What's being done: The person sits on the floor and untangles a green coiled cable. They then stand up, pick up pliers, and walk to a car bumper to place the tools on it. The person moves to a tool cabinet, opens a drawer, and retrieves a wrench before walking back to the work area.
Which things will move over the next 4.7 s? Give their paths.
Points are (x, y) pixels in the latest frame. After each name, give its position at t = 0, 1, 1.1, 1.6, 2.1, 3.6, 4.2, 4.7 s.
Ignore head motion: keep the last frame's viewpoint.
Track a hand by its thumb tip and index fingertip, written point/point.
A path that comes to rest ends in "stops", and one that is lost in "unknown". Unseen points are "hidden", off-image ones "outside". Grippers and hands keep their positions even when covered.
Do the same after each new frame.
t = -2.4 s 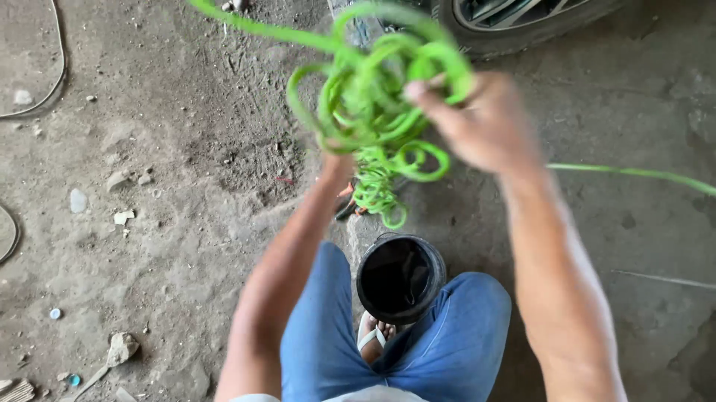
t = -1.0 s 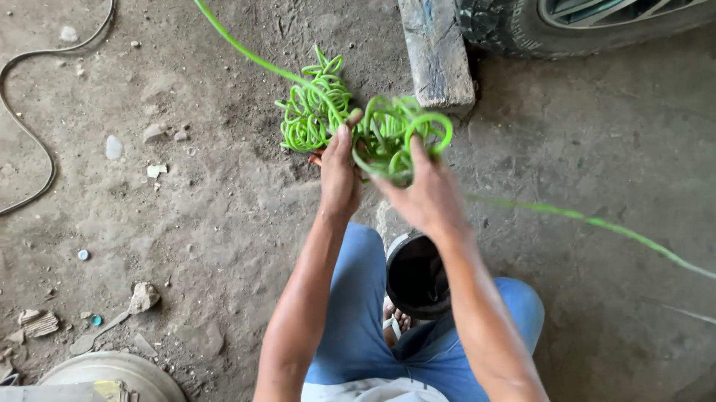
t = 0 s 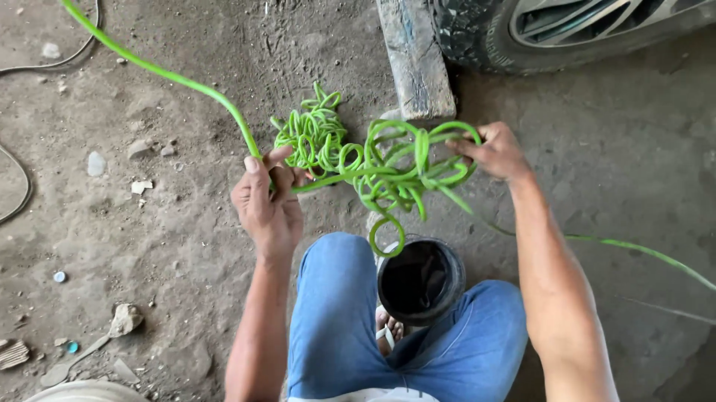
green coiled cable: (380, 162) (371, 151) (372, 159) (373, 161) (367, 146) (343, 151) (401, 146) (382, 145)
left hand: (249, 160)/(288, 148) (396, 176)/(393, 160) (391, 181)/(391, 170) (312, 182)/(312, 171) (388, 178)/(385, 148) (287, 137)/(295, 129) (367, 148)/(353, 133) (363, 163)/(368, 138)
right hand: (450, 143)/(453, 145) (391, 192)/(407, 174) (401, 196)/(414, 183) (496, 137)/(506, 126) (418, 148)/(419, 146) (567, 198)/(556, 220) (372, 221)/(398, 196) (415, 202)/(429, 189)

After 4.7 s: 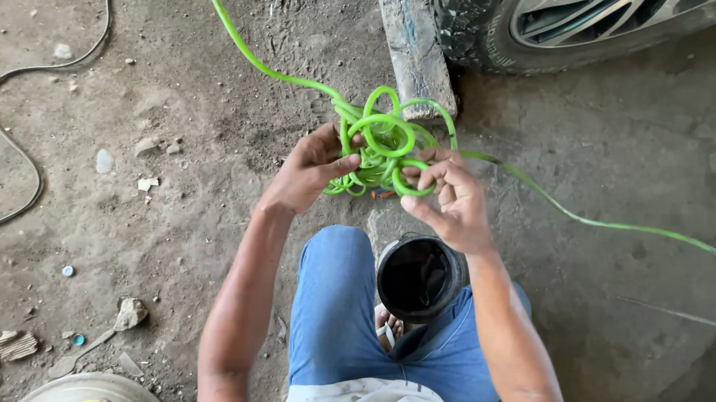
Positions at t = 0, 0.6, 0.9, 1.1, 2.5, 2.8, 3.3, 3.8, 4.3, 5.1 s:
green coiled cable: (378, 145) (374, 144) (366, 138) (369, 131) (349, 182) (362, 189) (347, 177) (357, 186) (328, 151) (341, 168)
left hand: (359, 162)/(365, 138) (356, 157)/(358, 150) (355, 161)/(349, 151) (356, 156)/(351, 148) (367, 248)/(403, 242) (318, 205)/(318, 196) (347, 197)/(360, 203) (359, 203)/(356, 239) (292, 167)/(321, 172) (314, 222)/(314, 218)
right hand: (409, 200)/(423, 188) (388, 187)/(391, 174) (346, 202)/(370, 155) (348, 168)/(378, 138) (360, 164)/(373, 183) (385, 171)/(394, 194) (380, 165)/(381, 147) (372, 248)/(366, 217) (338, 155)/(357, 153) (358, 148)/(360, 133)

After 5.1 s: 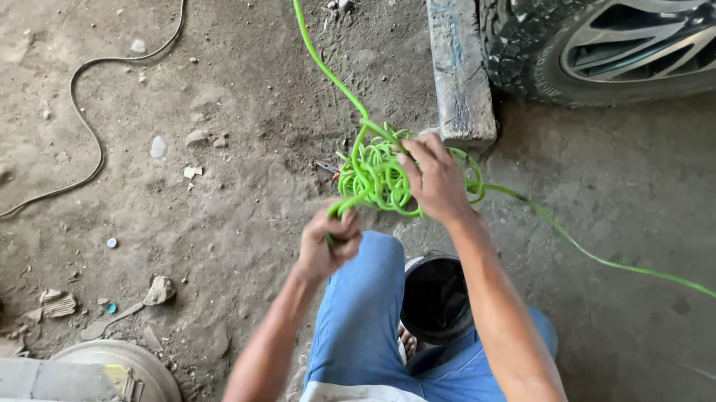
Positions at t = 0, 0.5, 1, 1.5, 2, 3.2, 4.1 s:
green coiled cable: (378, 176) (384, 189) (404, 191) (432, 199) (398, 182) (427, 198) (431, 196)
left hand: (346, 224)/(346, 221) (345, 218)/(356, 229) (383, 183)/(386, 166) (394, 124)/(397, 148) (229, 40)/(256, 47) (419, 183)/(438, 166) (359, 212)/(358, 205)
right hand: (398, 159)/(401, 144) (394, 251)/(395, 211) (404, 236)/(402, 228) (387, 258)/(379, 222) (451, 223)/(457, 211) (457, 240)/(469, 228) (632, 176)/(613, 184)

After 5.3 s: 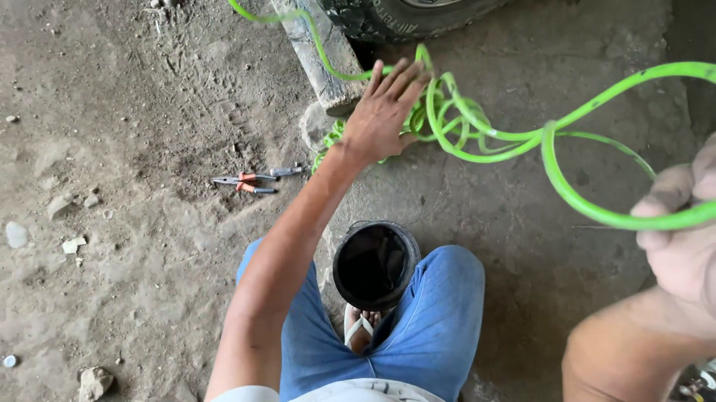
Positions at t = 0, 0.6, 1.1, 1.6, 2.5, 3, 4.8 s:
green coiled cable: (442, 117) (371, 192) (358, 169) (309, 166) (397, 125) (359, 207) (40, 168)
left hand: (414, 131)/(424, 75) (365, 157)/(376, 163) (303, 160)/(310, 146) (239, 116)/(235, 112) (272, 40)/(253, 69) (329, 213)/(327, 134) outside
right hand: outside/(702, 177) (378, 207)/(402, 148) (463, 150)/(489, 143) unknown

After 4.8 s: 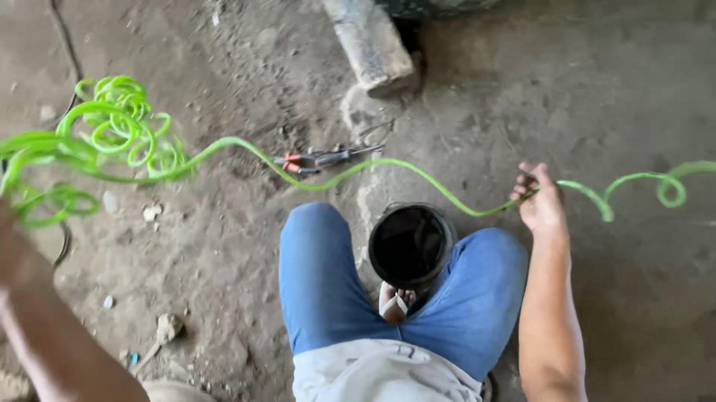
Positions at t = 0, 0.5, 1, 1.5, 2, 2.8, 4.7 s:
green coiled cable: (112, 140) (171, 176) (195, 118) (117, 61) stops
orange-handled long-nose pliers: (293, 164) (293, 164) (293, 164) (293, 164) (293, 164) (286, 169) outside
pair of screwdrivers: (338, 155) (338, 155) (338, 155) (338, 155) (338, 155) (352, 156) (8, 205)
left hand: (14, 222)/(21, 216) (165, 192)/(156, 205) (273, 143)/(284, 149) (221, 111)/(214, 111) (298, 215)/(301, 215) (314, 162)/(296, 161) outside
right hand: (541, 167)/(523, 172) (482, 189)/(475, 213) (434, 239)/(426, 225) (520, 255)/(520, 245) (440, 195)/(438, 182) (381, 165)/(385, 162) (86, 213)/(117, 205)

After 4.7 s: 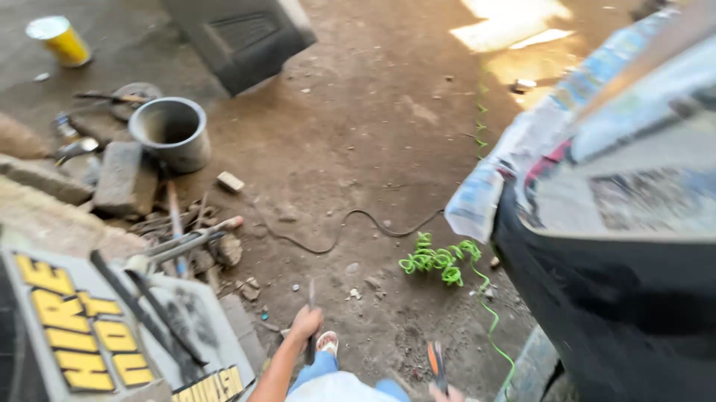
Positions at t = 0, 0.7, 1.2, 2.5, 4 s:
orange-handled long-nose pliers: (311, 318) (323, 139) (299, 11) outside outside
pair of screwdrivers: (437, 366) (381, 93) outside outside outside
left hand: (319, 313)/(317, 313) (332, 133)/(329, 128) outside/(306, 0) outside outside
right hand: (426, 365)/(428, 369) (382, 111)/(382, 114) outside outside outside

